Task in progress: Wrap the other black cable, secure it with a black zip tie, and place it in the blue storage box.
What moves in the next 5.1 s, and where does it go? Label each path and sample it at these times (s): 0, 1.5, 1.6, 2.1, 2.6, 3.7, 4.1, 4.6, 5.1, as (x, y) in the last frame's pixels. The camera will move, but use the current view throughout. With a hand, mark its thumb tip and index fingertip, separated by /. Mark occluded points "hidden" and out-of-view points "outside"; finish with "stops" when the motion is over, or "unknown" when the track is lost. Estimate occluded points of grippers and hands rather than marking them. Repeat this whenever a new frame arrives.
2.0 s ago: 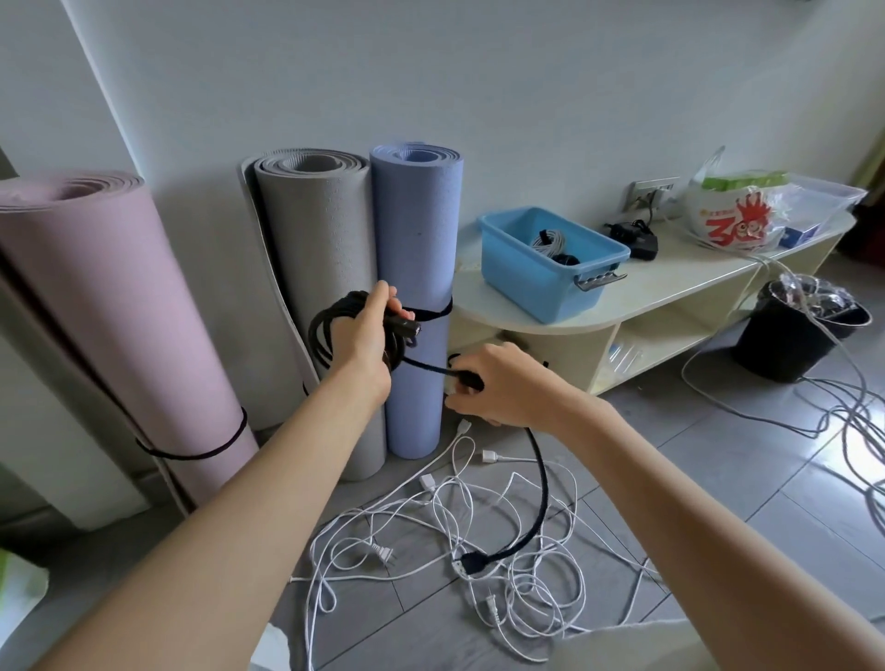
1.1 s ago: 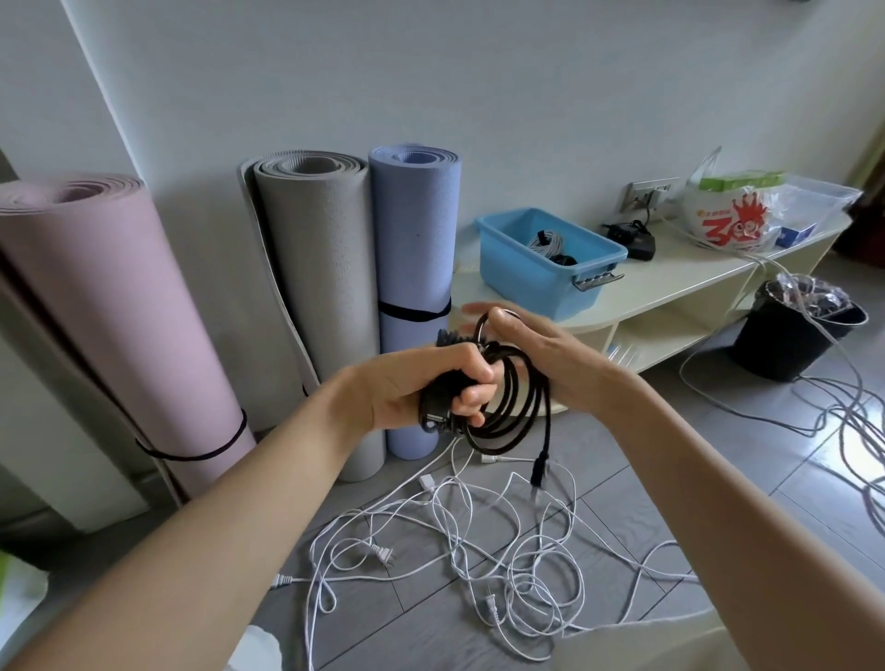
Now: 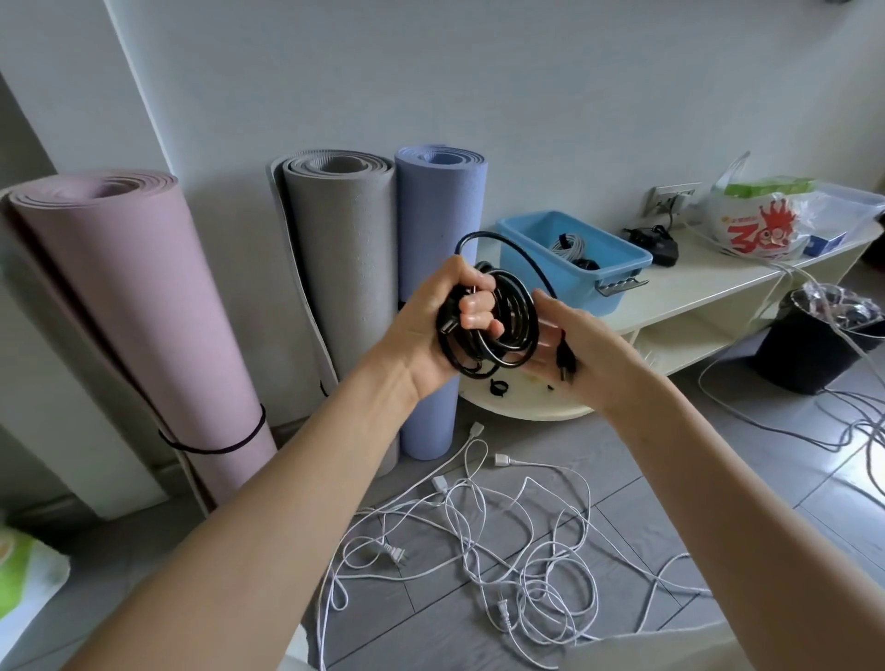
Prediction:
black USB cable: (488, 318) (492, 385) (499, 379) (531, 340) (512, 339) (502, 445) (497, 437) (470, 439) (461, 425)
black cable tie strap: (499, 387) (499, 387) (499, 387) (499, 387) (499, 387) (499, 387) (499, 387) (495, 384) (471, 396)
left hand: (491, 278)/(478, 285) (485, 272)/(541, 351) (479, 265)/(546, 339) (524, 286)/(522, 293) (516, 239)/(537, 282) (515, 409)/(509, 409) (503, 409)/(499, 405) (473, 418)/(470, 415) (466, 392)/(456, 395)
right hand: (526, 291)/(504, 306) (462, 344)/(458, 341) (482, 323)/(474, 333) (554, 270)/(537, 308) (526, 288)/(514, 310) (505, 406)/(499, 416) (499, 404)/(496, 407) (507, 396)/(497, 378) (468, 404)/(474, 408)

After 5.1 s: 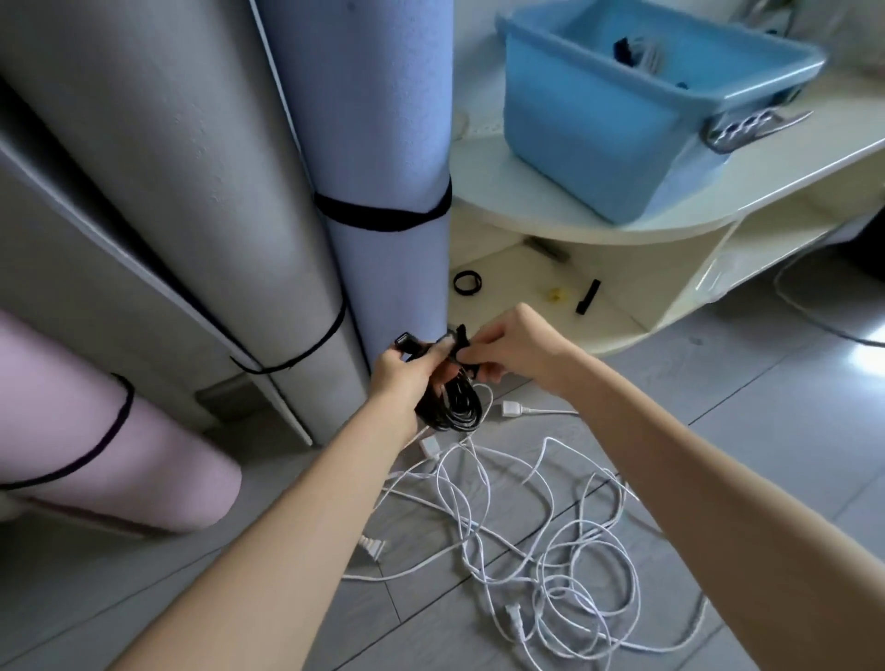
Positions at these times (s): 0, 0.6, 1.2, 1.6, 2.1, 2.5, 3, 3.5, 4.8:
black USB cable: (448, 392) (347, 507) (396, 490) (458, 569) (467, 623) (480, 645) (516, 618) (480, 616) (529, 644)
black cable tie strap: (462, 346) (598, 276) (536, 405) (611, 241) (571, 201) (546, 258) (576, 247) (564, 243) (586, 274)
left hand: (453, 339)/(438, 343) (383, 379)/(387, 370) (465, 309)/(414, 268) (571, 433)/(598, 337) (529, 556)/(600, 421) (571, 580)/(594, 505) (590, 418)/(603, 465) (563, 467)/(548, 375) (598, 433)/(587, 385)

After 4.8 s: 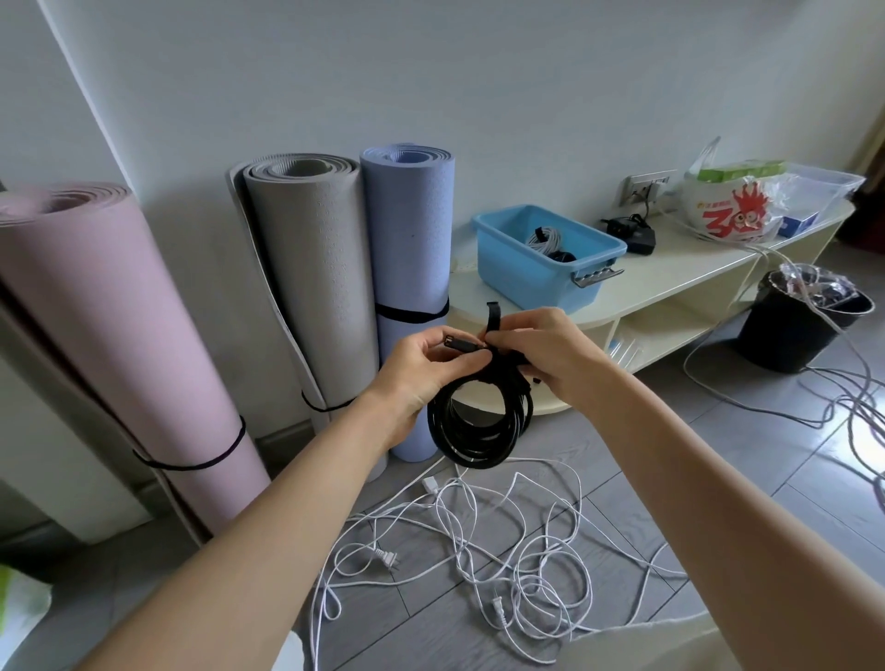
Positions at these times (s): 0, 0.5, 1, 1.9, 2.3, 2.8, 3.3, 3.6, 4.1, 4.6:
black USB cable: (478, 408) (484, 418) (493, 409) (457, 366) (466, 373) (485, 384) (486, 380) (476, 338) (578, 211) (537, 240)
black cable tie strap: (494, 332) (520, 385) (524, 376) (451, 328) (463, 332) (498, 353) (500, 346) (480, 293) (580, 189) (540, 239)
left hand: (490, 358)/(485, 345) (507, 376)/(503, 357) (514, 369)/(507, 351) (447, 320)/(437, 321) (459, 325)/(450, 323) (499, 343)/(483, 331) (491, 345)/(480, 324) (472, 306)/(457, 295) (526, 267)/(521, 257) (505, 334)/(522, 335)
right hand: (485, 339)/(478, 343) (491, 362)/(480, 368) (503, 362)/(497, 358) (458, 366)/(445, 322) (462, 338)/(469, 336) (486, 342)/(480, 343) (478, 327)/(490, 335) (492, 347)/(487, 333) (580, 220)/(586, 224) (550, 270)/(533, 271)

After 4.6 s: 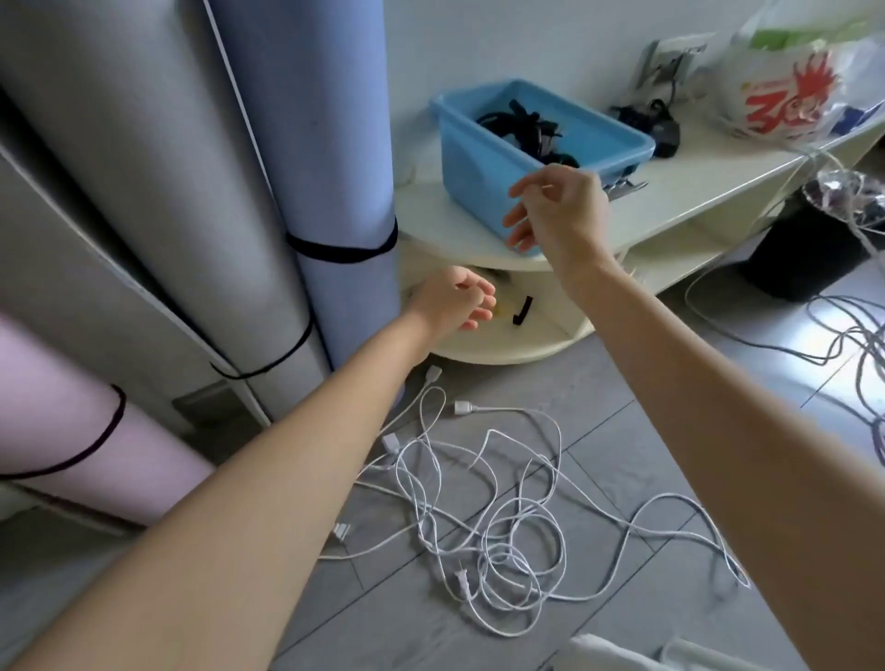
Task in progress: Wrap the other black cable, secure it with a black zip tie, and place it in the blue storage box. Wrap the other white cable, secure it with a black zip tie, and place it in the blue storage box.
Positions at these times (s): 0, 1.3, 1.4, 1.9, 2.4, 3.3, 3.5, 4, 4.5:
white power cable: (456, 498) (443, 406) (456, 361) (460, 351) (403, 336) (404, 317) (379, 292) (388, 298) (402, 359)
white power cable: (514, 563) (496, 581) (497, 594) outside outside (459, 649) outside (402, 653) (350, 638)
left hand: (469, 292)/(492, 295) (403, 300)/(421, 345) (400, 274)/(424, 338) (393, 342)/(361, 237) (376, 413)/(376, 411) outside (306, 358)/(340, 305) (21, 281)/outside (240, 248)/(269, 369)
right hand: (537, 197)/(511, 198) (415, 265)/(406, 246) (427, 177)/(413, 150) (346, 41)/(314, 21) unknown

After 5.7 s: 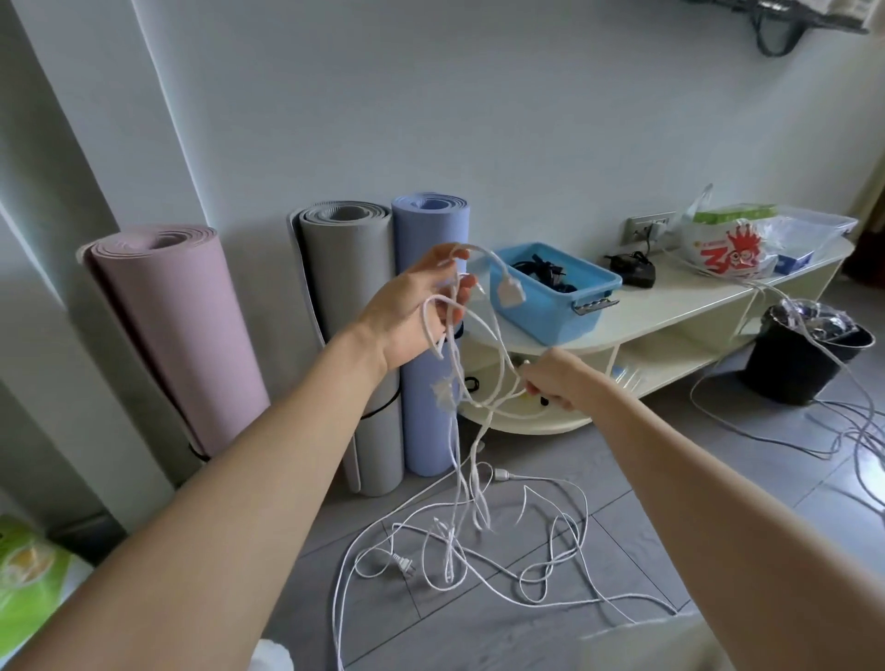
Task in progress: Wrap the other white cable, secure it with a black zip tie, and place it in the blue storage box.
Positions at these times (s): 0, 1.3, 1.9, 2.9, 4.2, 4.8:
white power cable: (470, 353) (451, 360) (461, 361) (431, 342) (430, 319) (465, 371)
white power cable: (449, 533) (433, 548) (452, 565) (431, 524) (454, 507) (468, 629)
left hand: (468, 267)/(470, 258) (392, 288)/(418, 264) (477, 364)/(468, 336) (391, 329)/(404, 331) (356, 292)/(355, 295) (475, 357)/(485, 358)
right hand: (527, 375)/(533, 392) (582, 303)/(568, 321) (493, 204)/(483, 233) (550, 308)/(558, 319) (556, 255)/(539, 255) (473, 269)/(460, 276)

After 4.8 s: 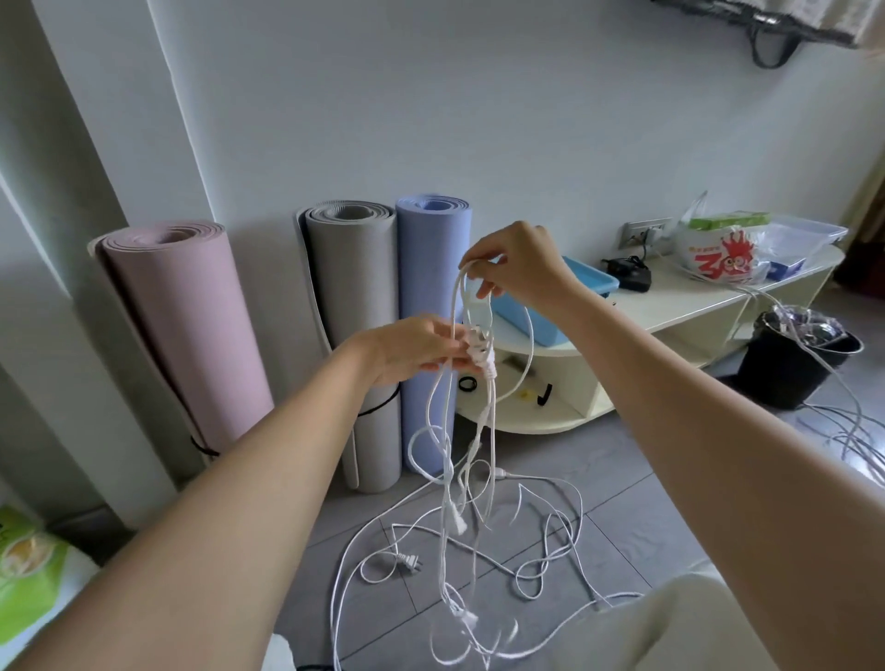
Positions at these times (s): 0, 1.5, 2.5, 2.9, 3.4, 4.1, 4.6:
white power cable: (467, 367) (447, 362) (475, 362) (488, 367) (428, 355) (454, 389) (470, 378)
white power cable: (467, 616) (483, 635) stops
left hand: (477, 353)/(487, 354) (454, 279)/(467, 290) (415, 350)/(432, 363) (514, 310)/(519, 311) (372, 298)/(383, 294) (436, 337)/(455, 333) (433, 278)/(463, 289)
right hand: (476, 268)/(463, 275) (450, 329)/(454, 342) (539, 270)/(535, 265) (495, 294)/(501, 288) (532, 324)/(554, 358) (462, 337)/(467, 341) (467, 369)/(475, 392)

